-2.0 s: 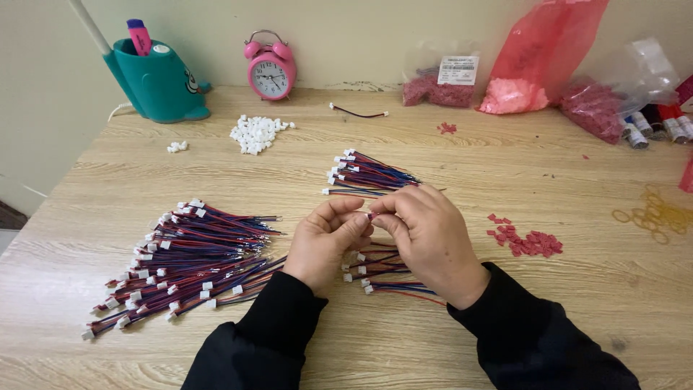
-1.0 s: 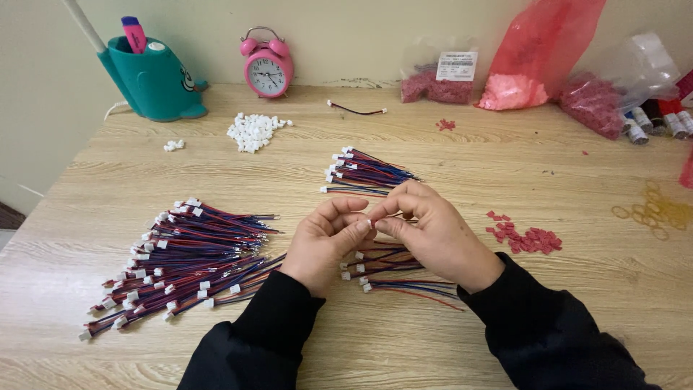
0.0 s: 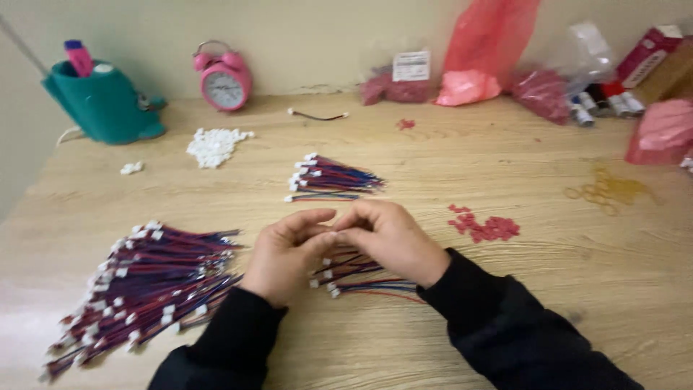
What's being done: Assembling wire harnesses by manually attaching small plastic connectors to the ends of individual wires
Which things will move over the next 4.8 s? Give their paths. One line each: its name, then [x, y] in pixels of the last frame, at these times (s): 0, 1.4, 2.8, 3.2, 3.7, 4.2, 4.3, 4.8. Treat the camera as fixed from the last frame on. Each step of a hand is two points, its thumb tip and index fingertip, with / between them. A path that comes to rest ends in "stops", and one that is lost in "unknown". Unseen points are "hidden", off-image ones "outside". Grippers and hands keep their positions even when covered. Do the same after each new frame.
wire harness with white connector: [321, 197] [342, 224] [335, 222] [335, 224] [337, 225] [353, 223] stops
small red plastic clip: hidden [372, 202] [320, 224] [321, 226] [320, 228] [328, 229] stops
left hand: [339, 240]/[337, 213] [315, 227]/[314, 213] [320, 226]/[319, 208] [321, 226]/[324, 216] [322, 228]/[318, 211] [325, 231]/[320, 211] [327, 231]/[322, 211] [329, 233]/[326, 211]
right hand: [336, 233]/[333, 226] [374, 196]/[365, 185] [321, 226]/[315, 222] [322, 225]/[316, 223] [322, 228]/[318, 227] [329, 226]/[319, 221] [331, 227]/[322, 221] [329, 230]/[325, 226]

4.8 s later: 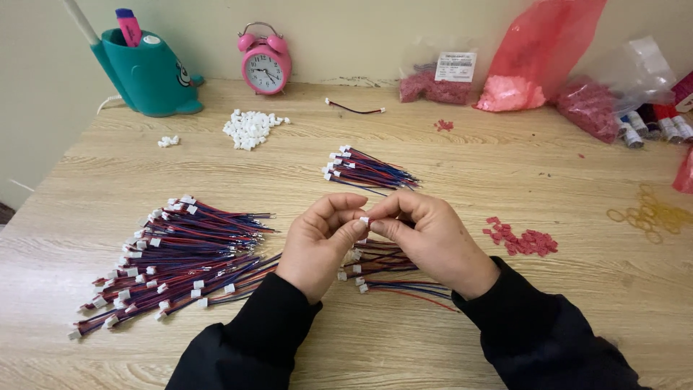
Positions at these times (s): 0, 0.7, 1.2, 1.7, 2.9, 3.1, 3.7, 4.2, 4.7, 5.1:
wire harness with white connector: [394, 219] [396, 223] [393, 226] [402, 241] [402, 241] [402, 241] hidden hidden hidden hidden
wire harness with white connector: hidden hidden hidden [358, 188] [367, 184] [364, 188] [380, 222] stops
small red plastic clip: hidden hidden hidden hidden [420, 186] [394, 215] [366, 223] [367, 223] [366, 227] [365, 229]
left hand: [365, 224]/[363, 202] [365, 224]/[357, 190] [378, 232]/[371, 197] [330, 183]/[325, 164] [333, 179]/[333, 177] [333, 186]/[335, 187] [358, 218]/[355, 203] [358, 219]/[365, 228] [361, 221]/[364, 233] [358, 221]/[359, 233]
right hand: [369, 221]/[365, 216] [370, 221]/[366, 218] [369, 227]/[371, 223] [449, 198]/[440, 193] [433, 196]/[421, 184] [400, 227]/[389, 206] [367, 226]/[357, 220] stops

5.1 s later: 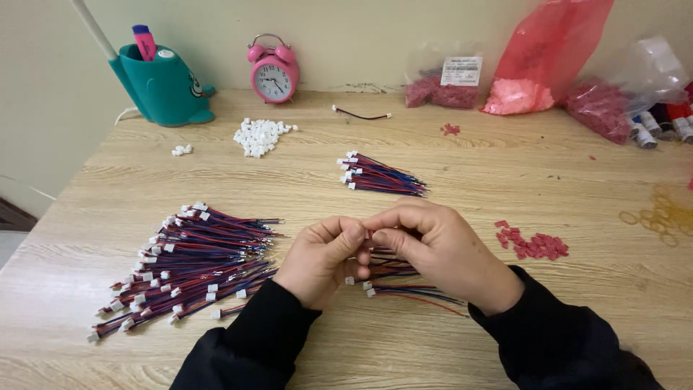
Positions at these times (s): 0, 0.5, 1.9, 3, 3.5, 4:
wire harness with white connector: hidden hidden [374, 196] [364, 210] [372, 213] [371, 217]
small red plastic clip: hidden hidden hidden [378, 206] [356, 214] [358, 218]
left hand: [363, 227]/[364, 238] [372, 238]/[371, 246] [350, 202]/[357, 201] [347, 211]/[355, 209] [349, 210]/[361, 207] [347, 212]/[349, 201]
right hand: [373, 232]/[365, 230] [373, 241]/[373, 235] [487, 212]/[492, 218] [384, 211]/[376, 201] [359, 216]/[356, 208] [360, 219]/[356, 216]

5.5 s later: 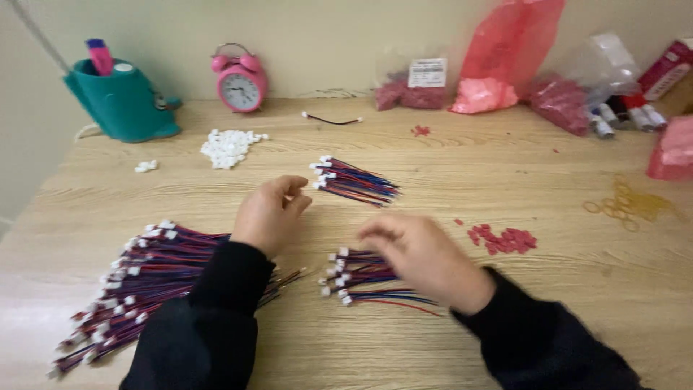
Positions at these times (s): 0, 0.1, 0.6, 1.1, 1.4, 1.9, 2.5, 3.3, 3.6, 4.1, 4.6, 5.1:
wire harness with white connector: [349, 195] [349, 195] [352, 190] [347, 224] [329, 212] [328, 224] [340, 223] [349, 231] [358, 230] hidden hidden hidden
wire harness with white connector: hidden hidden hidden hidden hidden hidden hidden hidden hidden hidden [352, 190] [341, 207]
small red plastic clip: hidden hidden hidden hidden [347, 211] [323, 226] [325, 229] hidden hidden hidden hidden hidden
left hand: [307, 201]/[306, 183] [312, 194]/[310, 179] [316, 190]/[314, 179] [317, 220]/[321, 211] [309, 218]/[315, 204] [320, 225]/[318, 207] [322, 227]/[318, 209] [333, 237]/[329, 210] [342, 241]/[334, 206] [321, 188]/[321, 172] [321, 188]/[321, 179] [312, 210]/[317, 203]
right hand: [370, 237]/[358, 232] [415, 210]/[405, 205] [457, 225]/[463, 228] [439, 204]/[438, 200] [356, 219]/[345, 201] [322, 229]/[321, 224] [326, 228]/[322, 222] [327, 243]/[324, 235] [334, 243]/[333, 235] [452, 192]/[444, 190] [470, 231]/[474, 229] [476, 216]/[481, 217]

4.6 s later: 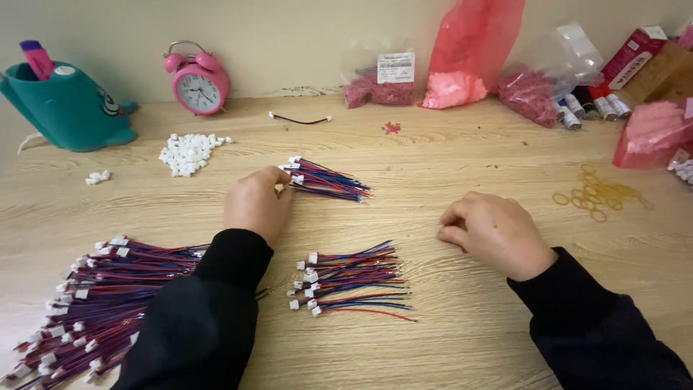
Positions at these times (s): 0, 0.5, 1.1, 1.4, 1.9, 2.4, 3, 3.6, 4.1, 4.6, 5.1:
wire harness with white connector: [322, 192] [304, 213] [313, 210] [301, 224] [309, 231] [315, 234] [320, 238] [318, 240] [319, 239] [312, 262] [335, 255]
small red plastic clip: hidden hidden [414, 182] [307, 227] [285, 237] [290, 240] [295, 244] [294, 249] [297, 247] hidden hidden
left hand: [289, 191]/[288, 181] [272, 217]/[278, 209] [284, 227]/[286, 216] [284, 228]/[288, 220] [285, 234]/[280, 222] [285, 237]/[279, 221] [294, 246]/[290, 222] [293, 251]/[285, 212] [296, 252]/[283, 203] [303, 265]/[301, 224] [276, 192]/[280, 174]
right hand: [441, 230]/[445, 227] [446, 214]/[452, 215] [417, 189]/[410, 184] [312, 239]/[303, 222] [285, 242]/[283, 232] [287, 243]/[279, 236] [288, 256]/[285, 247] [291, 251]/[289, 245] [296, 246]/[295, 242] [299, 262]/[306, 260] [338, 235]/[326, 236]

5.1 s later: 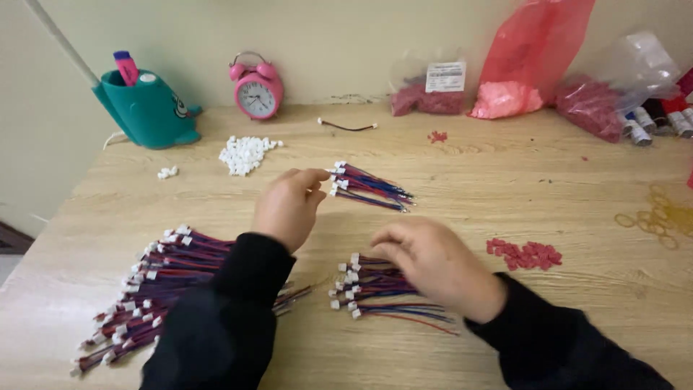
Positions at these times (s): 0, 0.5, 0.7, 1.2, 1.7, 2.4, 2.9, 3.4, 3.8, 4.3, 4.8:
wire harness with white connector: [368, 199] [376, 201] [369, 196] [360, 215] [354, 212] [345, 232] [338, 223] [337, 231] [340, 233] [352, 235] [354, 238]
small red plastic clip: hidden hidden hidden hidden hidden [369, 212] [349, 219] [337, 230] [338, 233] [340, 236] [343, 239]
left hand: [323, 196]/[328, 179] [338, 198]/[339, 191] [333, 197]/[333, 189] [332, 223]/[328, 201] [325, 217]/[329, 211] [333, 225]/[336, 215] [338, 228]/[340, 216] [334, 229]/[331, 213] [335, 231]/[332, 215] stops
right hand: [383, 241]/[371, 241] [501, 246]/[496, 245] [495, 253]/[495, 250] [480, 250]/[480, 246] [463, 250]/[472, 251] [376, 219]/[364, 203] [351, 222]/[346, 215] [338, 230]/[334, 226] [338, 233]/[333, 230] [338, 237]/[332, 231] [343, 243]/[333, 237]

